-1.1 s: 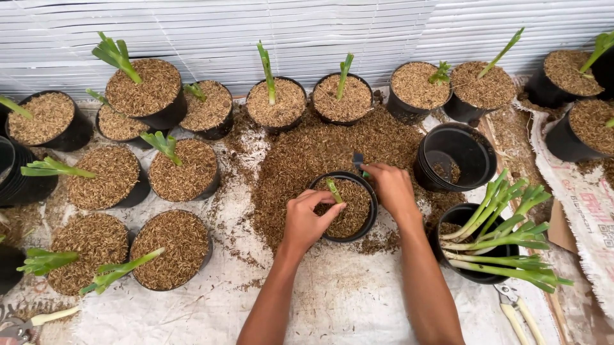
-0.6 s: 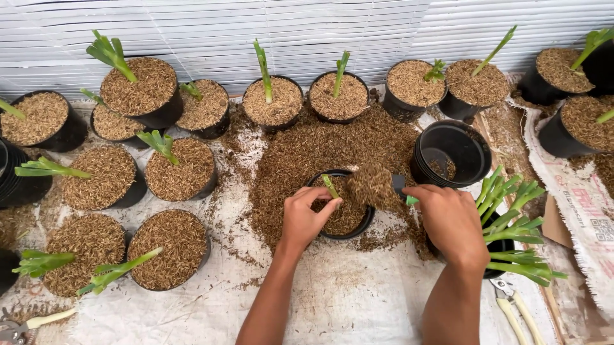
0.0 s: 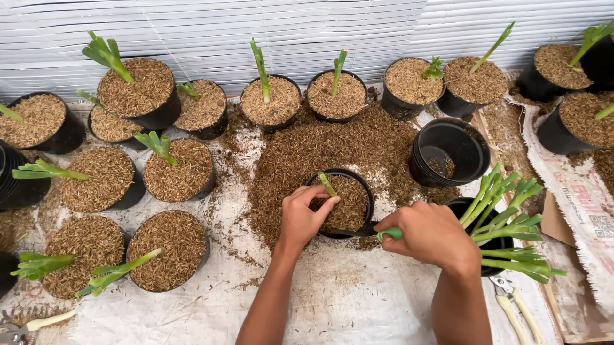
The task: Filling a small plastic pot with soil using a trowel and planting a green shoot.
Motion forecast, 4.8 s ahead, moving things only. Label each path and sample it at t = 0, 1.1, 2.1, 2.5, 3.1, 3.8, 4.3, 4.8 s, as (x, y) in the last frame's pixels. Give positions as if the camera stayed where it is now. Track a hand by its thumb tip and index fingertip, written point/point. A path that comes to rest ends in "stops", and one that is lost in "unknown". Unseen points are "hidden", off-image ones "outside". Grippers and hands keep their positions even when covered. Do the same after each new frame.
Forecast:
black trowel with green handle: (372, 230) (398, 158) (399, 179) (385, 175) (391, 176) (359, 225) (349, 218) (369, 214)
right hand: (388, 240)/(388, 247) (413, 187)/(433, 154) (392, 183)/(386, 177) (378, 179)/(374, 176) (382, 176)/(377, 182) (363, 226)/(344, 221) (353, 224)/(336, 212) (379, 215)/(357, 210)

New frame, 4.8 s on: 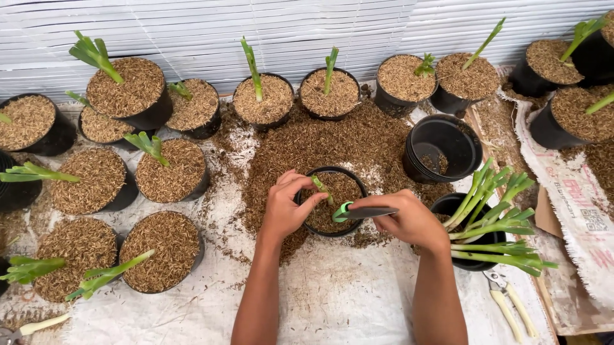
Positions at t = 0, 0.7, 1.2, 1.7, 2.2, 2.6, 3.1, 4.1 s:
black trowel with green handle: (363, 212) (377, 201) (375, 176) (367, 170) (399, 156) (388, 149) (366, 163) (354, 179)
left hand: (324, 194)/(317, 188) (324, 197)/(318, 189) (324, 197)/(318, 189) (325, 198)/(318, 190) (330, 203)/(323, 190) (298, 179)/(303, 172) (299, 206)/(302, 191) (293, 191)/(300, 180)
right hand: (374, 213)/(351, 208) (383, 204)/(366, 201) (378, 182)/(370, 181) (365, 174)/(358, 184) (405, 160)/(409, 142) (389, 176)/(395, 147) (379, 167)/(377, 156) (367, 177)/(364, 163)

